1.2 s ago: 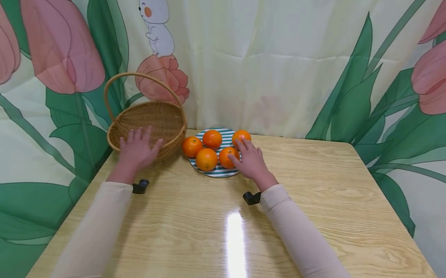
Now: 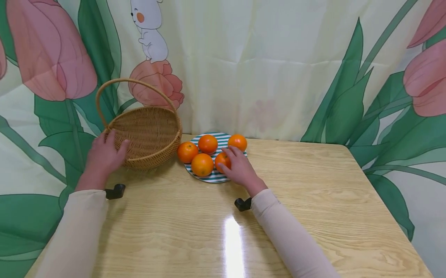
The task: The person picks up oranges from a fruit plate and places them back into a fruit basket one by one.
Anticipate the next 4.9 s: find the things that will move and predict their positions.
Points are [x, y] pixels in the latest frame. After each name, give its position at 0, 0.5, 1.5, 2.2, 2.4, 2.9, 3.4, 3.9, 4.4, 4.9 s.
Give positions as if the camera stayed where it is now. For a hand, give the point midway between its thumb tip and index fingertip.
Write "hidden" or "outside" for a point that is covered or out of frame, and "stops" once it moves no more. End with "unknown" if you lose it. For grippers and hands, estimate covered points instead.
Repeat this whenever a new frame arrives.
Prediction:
orange: [224, 162] [224, 162] [224, 161] [217, 150] [212, 146] [196, 140] [183, 134] [169, 132] [162, 134] [159, 138]
left hand: [121, 133] [106, 134] [106, 143] [103, 144] stops
right hand: [223, 157] [221, 159] [220, 161] [214, 149] [209, 145] [193, 139] [180, 134] [166, 132] [156, 136] [150, 142]

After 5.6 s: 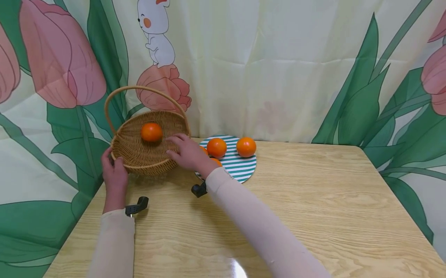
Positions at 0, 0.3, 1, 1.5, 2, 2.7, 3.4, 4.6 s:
large yellowish orange: [213, 168] [213, 168] [213, 168] [213, 168] [210, 170] [209, 170] [198, 159] [175, 147]
right hand: [167, 146] [175, 145] [192, 153] [200, 162] [205, 168] [204, 168] [197, 156] [173, 143]

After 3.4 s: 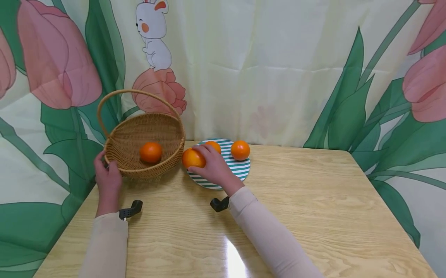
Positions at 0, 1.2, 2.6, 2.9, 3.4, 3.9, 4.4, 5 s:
large yellowish orange: [194, 160] [171, 147] [155, 151] [150, 158] stops
right hand: [191, 158] [168, 145] [151, 149] [155, 151] [166, 152] [179, 151] [184, 152] [187, 158]

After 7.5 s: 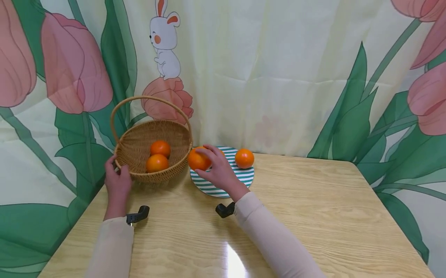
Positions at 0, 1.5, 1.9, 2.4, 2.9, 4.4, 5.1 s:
orange: [199, 159] [176, 148] [176, 148] [172, 152] [167, 163] stops
right hand: [197, 162] [174, 149] [172, 149] [168, 151] [178, 153] [211, 158] [211, 158]

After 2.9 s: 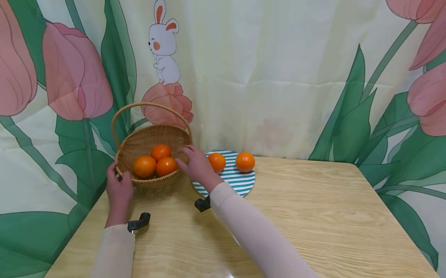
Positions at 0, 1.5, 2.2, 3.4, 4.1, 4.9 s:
orange: [216, 162] [215, 162] [215, 162] [204, 157] [196, 151] [184, 151]
right hand: [178, 157] [211, 162] [211, 161] [202, 156] [192, 152] [180, 150]

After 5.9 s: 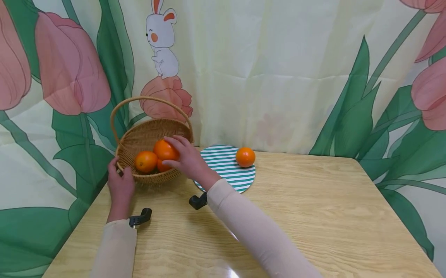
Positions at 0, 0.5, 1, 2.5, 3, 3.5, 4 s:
orange: [166, 151] [166, 156] [150, 168] stops
orange: [245, 157] [245, 157] [245, 157] [244, 156] [243, 156] [240, 156] [236, 154]
right hand: [163, 150] [161, 155] [186, 151] [241, 155] [241, 156] [238, 155] [234, 154]

